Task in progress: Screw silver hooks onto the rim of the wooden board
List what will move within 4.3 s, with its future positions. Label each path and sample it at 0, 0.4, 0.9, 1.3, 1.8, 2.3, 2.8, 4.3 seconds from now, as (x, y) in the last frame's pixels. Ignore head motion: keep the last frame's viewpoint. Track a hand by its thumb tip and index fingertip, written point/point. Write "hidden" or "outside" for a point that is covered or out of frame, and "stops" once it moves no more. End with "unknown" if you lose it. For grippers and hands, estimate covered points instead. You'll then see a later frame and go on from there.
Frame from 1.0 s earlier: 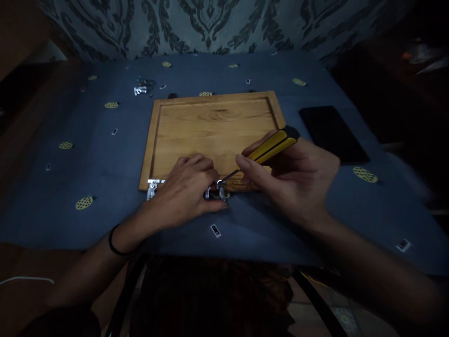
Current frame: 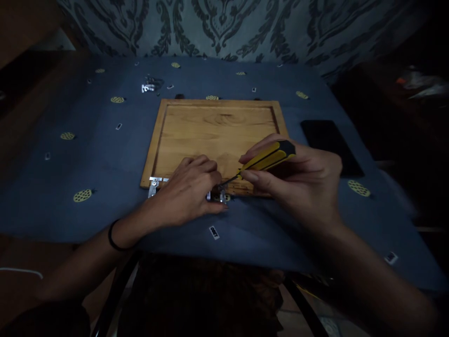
yellow and black screwdriver: (262, 161) (264, 163) (264, 170) (263, 168) (304, 147) (275, 157) (268, 162) (290, 152)
right hand: (230, 172)/(245, 173) (226, 176)/(248, 172) (235, 183)/(236, 182) (226, 181)/(240, 179) (274, 145)/(270, 158) (247, 160)/(250, 162) (239, 168)/(246, 179) (250, 155)/(259, 167)

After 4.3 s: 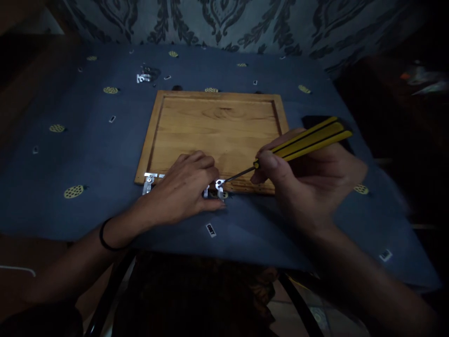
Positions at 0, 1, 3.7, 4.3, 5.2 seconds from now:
yellow and black screwdriver: (295, 147) (270, 159) (263, 152) (268, 157) (270, 157)
right hand: (250, 150)/(260, 162) (224, 169)/(250, 178) (234, 156)/(252, 171) (238, 156)/(248, 175) (241, 155)/(250, 173)

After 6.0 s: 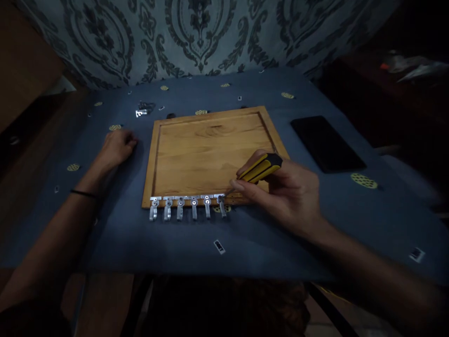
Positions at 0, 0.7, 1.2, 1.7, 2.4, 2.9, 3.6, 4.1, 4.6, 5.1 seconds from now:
left hand: (133, 142)/(136, 143) (127, 153)/(132, 154) (129, 151)/(132, 151) (218, 197)/(219, 191) (227, 194)/(224, 191) (231, 195)/(223, 192) (228, 193)/(211, 186) (226, 219)/(215, 196) (226, 220)/(219, 197) (225, 221)/(218, 203)

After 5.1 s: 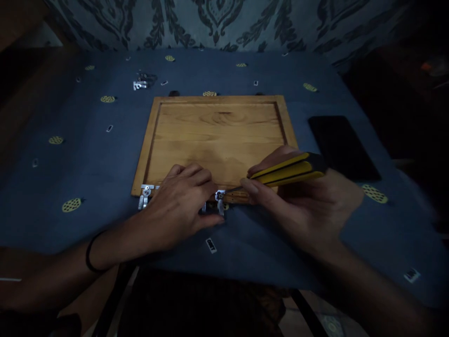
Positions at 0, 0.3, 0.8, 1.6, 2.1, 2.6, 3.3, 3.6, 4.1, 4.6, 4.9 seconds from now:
yellow and black screwdriver: (279, 173) (304, 170) (288, 173) (265, 172) (256, 173) (255, 176) (297, 174) (284, 176) (251, 169) (256, 164) (248, 167)
left hand: (220, 218)/(215, 198) (220, 217)/(213, 199) (221, 214)/(213, 200) (222, 217)/(214, 201) (223, 216)/(216, 201) (222, 219)/(214, 201) (221, 218)/(213, 201) (221, 217)/(216, 197) (218, 216)/(217, 195) (214, 209)/(221, 188) (215, 209)/(218, 194)
right hand: (237, 176)/(256, 192) (242, 173)/(263, 193) (236, 178)/(252, 198) (236, 184)/(233, 180) (219, 186)/(233, 182) (220, 192)/(231, 179) (255, 176)/(268, 176) (244, 180)/(265, 179) (232, 187)/(230, 172) (232, 189)/(254, 169) (227, 190)/(251, 194)

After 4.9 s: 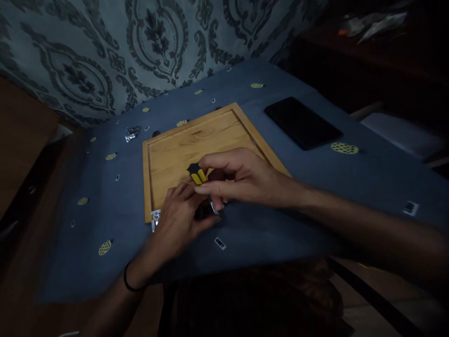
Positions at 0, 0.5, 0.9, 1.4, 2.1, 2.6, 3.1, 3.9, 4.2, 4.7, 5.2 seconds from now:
yellow and black screwdriver: (199, 177) (223, 155) (217, 167) (221, 162) (213, 175) (212, 176) (192, 185) (184, 188) (186, 186) (209, 162) (205, 167)
left hand: (215, 213)/(213, 200) (218, 215)/(212, 199) (217, 214)/(213, 199) (217, 214)/(212, 200) (215, 214)/(215, 199) (215, 214)/(213, 199) (212, 211)/(210, 203) (215, 210)/(210, 209) (212, 211)/(209, 208) (214, 213)/(213, 201) (214, 213)/(214, 200)
right hand: (190, 196)/(210, 192) (203, 163)/(223, 167) (199, 179)/(221, 179) (201, 173)/(217, 171) (206, 187)/(207, 188) (201, 191)/(194, 168) (192, 192)/(181, 191) (179, 201)/(186, 194) (184, 197)/(189, 200) (191, 169)/(212, 165) (190, 179)/(206, 173)

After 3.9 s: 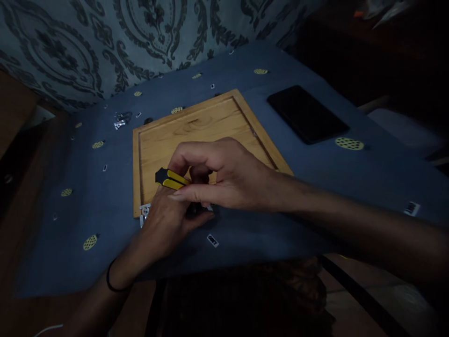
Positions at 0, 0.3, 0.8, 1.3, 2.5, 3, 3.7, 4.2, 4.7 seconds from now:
yellow and black screwdriver: (173, 182) (175, 179) (203, 150) (198, 158) (207, 149) (202, 157) (200, 160) (200, 162) (195, 170)
left hand: (208, 205)/(204, 203) (206, 205)/(202, 202) (207, 208)/(207, 195) (208, 208)/(208, 194) (207, 209)/(204, 199) (207, 208)/(207, 194) (207, 208)/(209, 193) (207, 207)/(209, 190) (209, 207)/(206, 193)
right hand: (167, 196)/(175, 189) (172, 192)/(178, 195) (180, 158)/(206, 155) (180, 171)/(200, 164) (184, 161)/(203, 161) (186, 164)/(198, 166) (184, 168)/(201, 166) (183, 176)/(214, 171) (180, 186)/(208, 180)

